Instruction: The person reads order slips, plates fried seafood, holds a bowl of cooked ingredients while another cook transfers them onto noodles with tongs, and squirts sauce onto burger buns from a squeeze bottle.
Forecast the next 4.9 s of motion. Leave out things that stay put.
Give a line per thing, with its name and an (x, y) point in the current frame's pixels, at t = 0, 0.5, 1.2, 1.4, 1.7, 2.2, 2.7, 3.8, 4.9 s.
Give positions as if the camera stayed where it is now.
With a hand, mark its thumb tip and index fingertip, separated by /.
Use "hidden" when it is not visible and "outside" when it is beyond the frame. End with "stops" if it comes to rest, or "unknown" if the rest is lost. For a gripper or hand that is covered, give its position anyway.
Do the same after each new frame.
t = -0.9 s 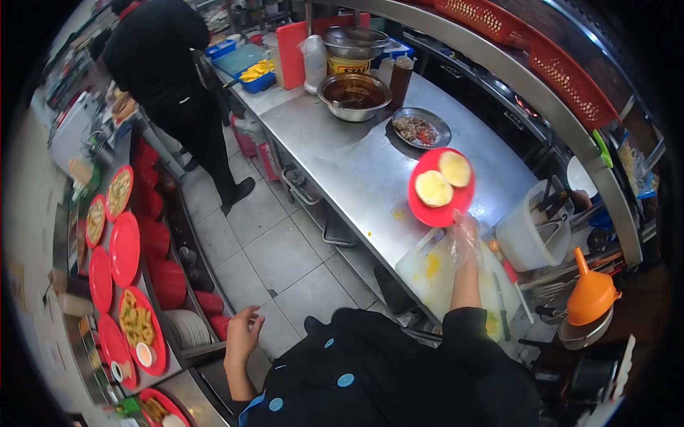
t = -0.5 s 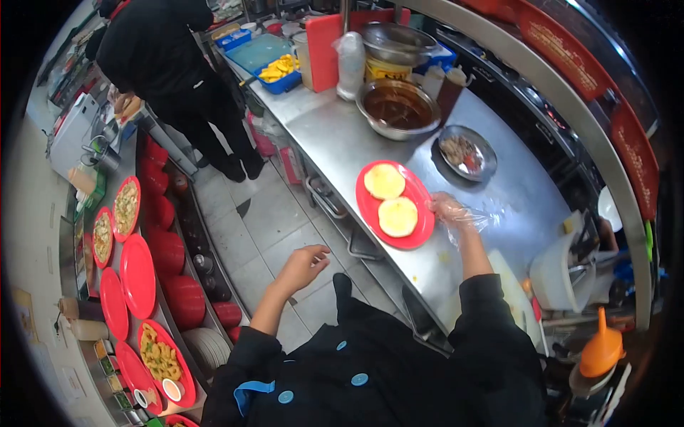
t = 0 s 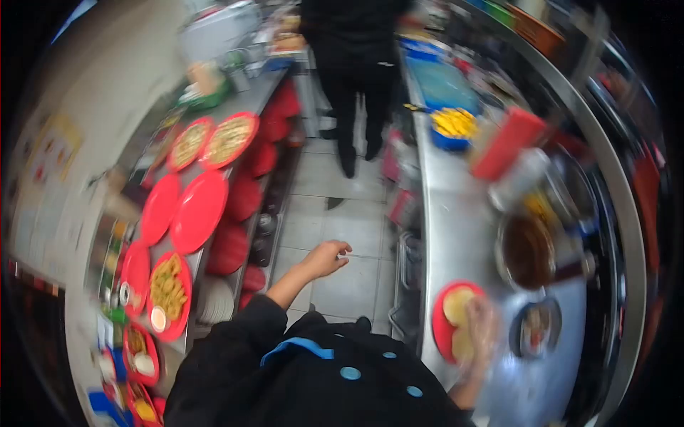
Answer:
white mayonnaise squeeze bottle: hidden (204, 68) (207, 65) (205, 29) (267, 3) (623, 256) (548, 347) (515, 305) (521, 336)
left hand: (345, 257)/(348, 246) (207, 90)/(207, 87) (201, 49)/(201, 49) (206, 13)/(205, 14) outside (539, 135)/(553, 139) (577, 252)/(584, 269) (454, 197)/(462, 197) (469, 248)/(475, 244)
right hand: (471, 300)/(474, 304) (342, 198)/(349, 200) (313, 131)/(318, 133) (288, 92)/(285, 94) (310, 22)/(279, 16) (598, 300)/(622, 311) (504, 307)/(540, 314) (515, 309)/(526, 318) (520, 342)/(529, 352)

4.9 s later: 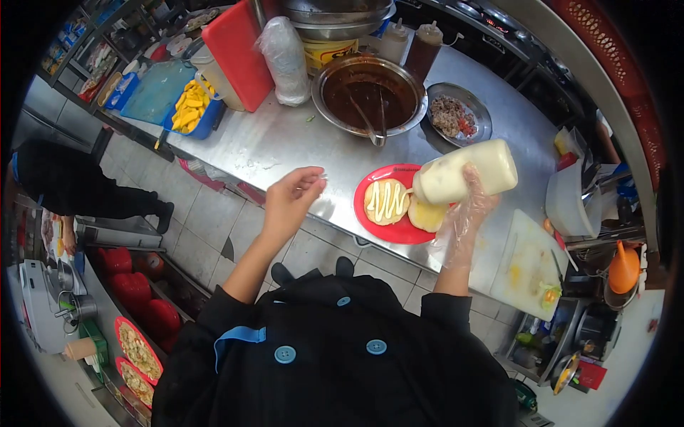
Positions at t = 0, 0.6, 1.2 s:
white mayonnaise squeeze bottle: (465, 173) (341, 141) (74, 247)
small clear nozzle cap: (324, 176) (252, 226) (101, 304)
left hand: (322, 181)/(321, 169) (249, 239)/(244, 213) (85, 319)/(67, 289)
right hand: (467, 168)/(484, 160) (394, 101)/(348, 88) (60, 226)/(64, 224)

